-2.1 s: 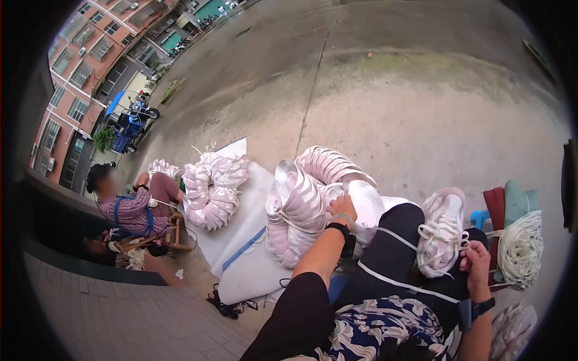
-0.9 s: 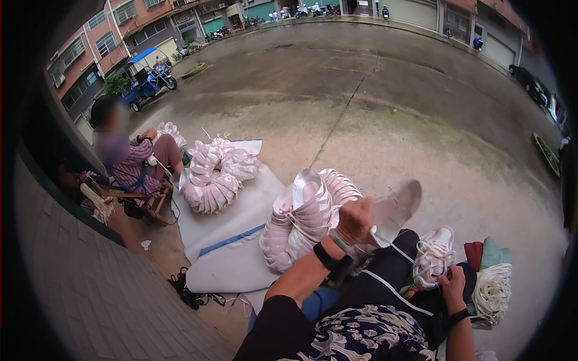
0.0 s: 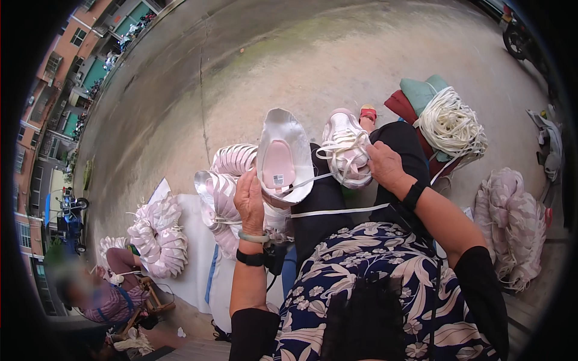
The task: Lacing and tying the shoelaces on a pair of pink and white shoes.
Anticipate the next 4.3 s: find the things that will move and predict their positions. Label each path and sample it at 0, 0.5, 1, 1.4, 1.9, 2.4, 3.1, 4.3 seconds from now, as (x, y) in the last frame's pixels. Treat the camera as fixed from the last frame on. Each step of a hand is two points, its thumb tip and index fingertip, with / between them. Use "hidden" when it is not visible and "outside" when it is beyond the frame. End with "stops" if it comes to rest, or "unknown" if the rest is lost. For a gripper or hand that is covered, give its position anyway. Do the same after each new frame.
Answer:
pink and white shoe upper: (284, 161) (286, 157) (314, 156) (351, 148) (349, 142) (345, 147) (352, 151) (352, 151)
left hand: (257, 179)/(255, 169) (259, 183)/(269, 181) (314, 195)/(304, 192) (363, 190)/(358, 183) (352, 180)/(350, 166) (334, 167)/(328, 167) (342, 181)/(334, 172) (341, 186)/(330, 172)
right hand: (370, 161)/(370, 154) (369, 162)/(369, 154) (367, 163)/(367, 148) (372, 158)/(369, 150) (362, 164)/(368, 149) (366, 154)/(363, 149) (388, 159)/(389, 151) (436, 123)/(437, 125)

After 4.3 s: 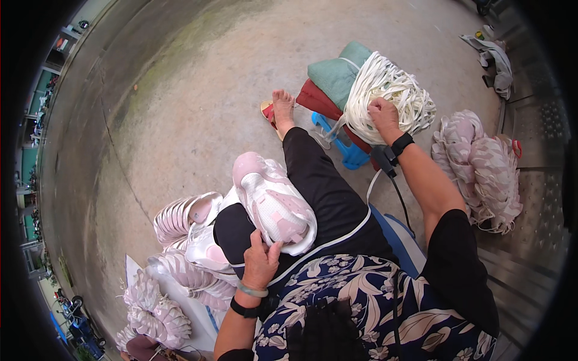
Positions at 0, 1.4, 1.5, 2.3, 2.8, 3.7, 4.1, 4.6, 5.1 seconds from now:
pink and white shoe upper: (275, 203) (275, 203) (275, 204) (273, 205) (273, 205) (263, 219) stops
white shoelace: hidden hidden hidden hidden hidden (350, 186) (325, 204) (285, 213) (289, 204)
left hand: (280, 243)/(262, 232) (281, 240)/(264, 231) (281, 241)/(264, 231) (283, 240)/(267, 230) (283, 240)/(266, 227) (333, 255)/(301, 194) (284, 248)/(283, 246) (279, 228)/(277, 225) (269, 229)/(267, 228)
right hand: (367, 106)/(368, 107) (366, 101)/(364, 103) (366, 102)/(365, 105) (367, 102)/(368, 100) (376, 93)/(374, 93) (312, 228)/(312, 225) (380, 150)/(380, 149) (299, 212)/(290, 196) (317, 177)/(313, 175)

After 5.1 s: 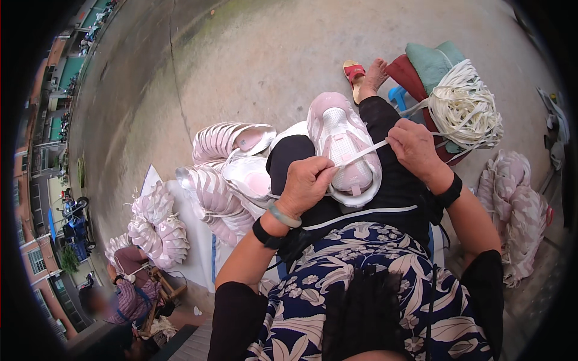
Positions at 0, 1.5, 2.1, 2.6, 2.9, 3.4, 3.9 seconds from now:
white shoelace: (361, 153) (341, 134) (339, 135) (338, 137) stops
left hand: (334, 170)/(332, 168) (338, 141)/(329, 139) (337, 139)/(328, 136) (331, 150)/(325, 144) (335, 151)/(331, 145) (334, 149)/(328, 140) (333, 146)/(330, 139)
right hand: (394, 140)/(391, 137) (356, 132)/(354, 130) (354, 133)/(351, 133) (350, 135)/(351, 133) (349, 140)/(352, 137) (345, 135)/(346, 133) (345, 137)/(345, 136)

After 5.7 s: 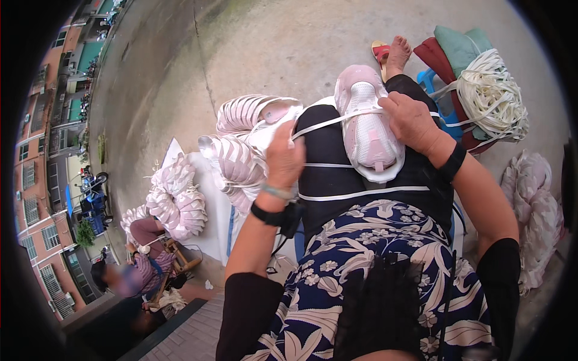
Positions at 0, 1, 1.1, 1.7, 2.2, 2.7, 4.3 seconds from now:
white shoelace: (348, 116) (364, 106) (365, 103) (366, 104) (364, 113) (372, 111) (355, 110)
left hand: (297, 141)/(292, 122) (129, 131)/(129, 129) (111, 135)/(112, 132) (65, 165)/(68, 161) (184, 152)/(182, 159) (365, 138)/(372, 128) (309, 119)/(311, 124)
right hand: (392, 116)/(383, 106) (421, 35)/(422, 27) (396, 41)/(397, 36) (402, 42)/(402, 38) (489, 101)/(490, 105) (389, 105)/(391, 108) (384, 115)/(385, 109)

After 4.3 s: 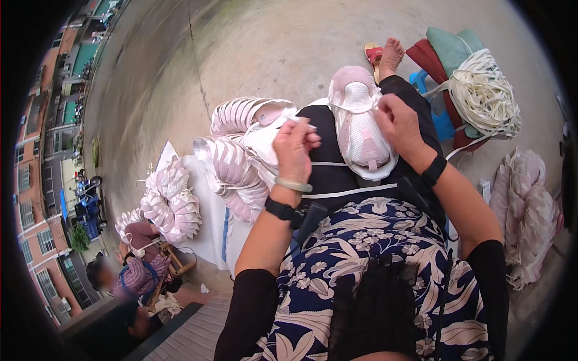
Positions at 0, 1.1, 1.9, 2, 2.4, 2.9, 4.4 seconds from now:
white shoelace: (348, 110) (352, 105) (349, 108) (349, 108) (352, 111) (384, 120) (368, 120)
left hand: (303, 119)/(305, 124) (349, 107)/(342, 106) (344, 123)/(341, 120) (345, 123)/(343, 121) (350, 122)/(350, 118) (352, 124)/(352, 116) (357, 113)/(347, 109)
right hand: (377, 115)/(377, 109) (365, 129)/(357, 110) (353, 122)/(354, 116) (352, 123)/(356, 117) (354, 121)/(359, 118) (468, 170)/(470, 169) (393, 151)/(392, 143)

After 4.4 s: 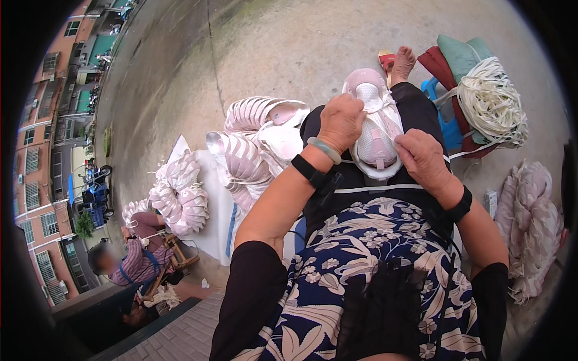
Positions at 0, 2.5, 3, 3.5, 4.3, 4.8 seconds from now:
white shoelace: (377, 120) (382, 129) (384, 130) (368, 118) (385, 122) (391, 118)
right hand: (400, 150)/(399, 142) (430, 184)/(433, 178) (428, 157)/(430, 148) (379, 136)/(384, 101) (395, 124)/(390, 109) (392, 116)/(385, 111)

